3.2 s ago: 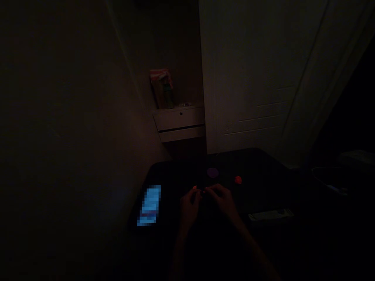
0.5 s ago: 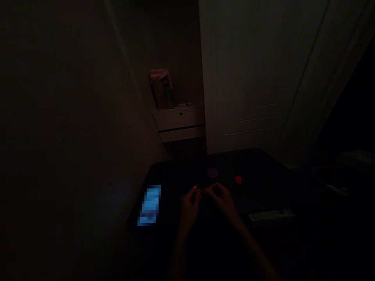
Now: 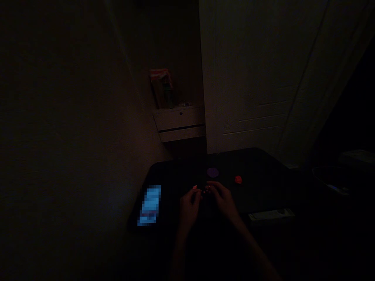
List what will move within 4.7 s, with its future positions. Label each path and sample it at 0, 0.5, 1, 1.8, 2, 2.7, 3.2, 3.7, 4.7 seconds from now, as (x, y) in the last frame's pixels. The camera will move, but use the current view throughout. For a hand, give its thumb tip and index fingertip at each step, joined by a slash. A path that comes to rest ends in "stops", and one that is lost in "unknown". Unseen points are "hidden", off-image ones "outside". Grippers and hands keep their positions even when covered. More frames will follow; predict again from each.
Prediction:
small orange clay piece: (195, 188) (195, 187) (195, 187) (195, 187) (195, 187) (195, 187) (195, 187) (195, 189) (202, 195)
left hand: (199, 191)/(203, 192) (200, 192)/(203, 192) (200, 191)/(203, 192) (200, 191)/(203, 193) (200, 191)/(203, 192) (200, 191)/(203, 193) (197, 191)/(201, 191) (195, 192)/(197, 184) (200, 192)/(204, 188)
right hand: (210, 186)/(206, 183) (210, 186)/(207, 181) (209, 187)/(207, 181) (207, 186)/(208, 190) (209, 189)/(207, 190) (211, 195)/(207, 193) (212, 195)/(208, 192) (214, 192)/(209, 191) (205, 195)/(202, 195)

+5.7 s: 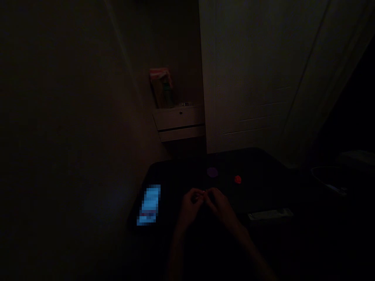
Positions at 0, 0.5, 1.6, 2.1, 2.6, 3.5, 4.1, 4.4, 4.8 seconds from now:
small orange clay piece: (203, 194) (198, 191) (191, 188) hidden hidden hidden hidden hidden hidden
left hand: (203, 196)/(204, 194) (199, 190)/(199, 190) (187, 187)/(189, 185) (190, 188)/(192, 190) stops
right hand: (207, 195)/(204, 196) (209, 190)/(206, 189) (211, 189)/(209, 189) (208, 190)/(210, 193) (211, 191)/(207, 188) (209, 191)/(206, 190) (207, 191)/(209, 195) (208, 190)/(208, 193) (208, 192)/(207, 191)

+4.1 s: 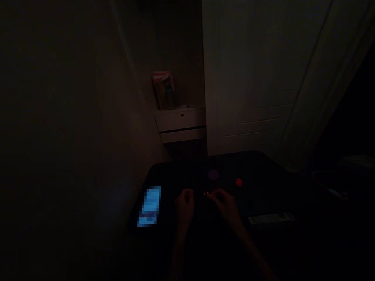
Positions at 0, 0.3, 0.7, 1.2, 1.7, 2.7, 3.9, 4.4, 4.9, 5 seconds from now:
right hand: (208, 193)/(210, 197) (208, 193)/(209, 195) (209, 195)/(207, 193) (207, 194)/(208, 197) (212, 191)/(208, 190) (212, 192)/(208, 190) (209, 193)/(207, 193) stops

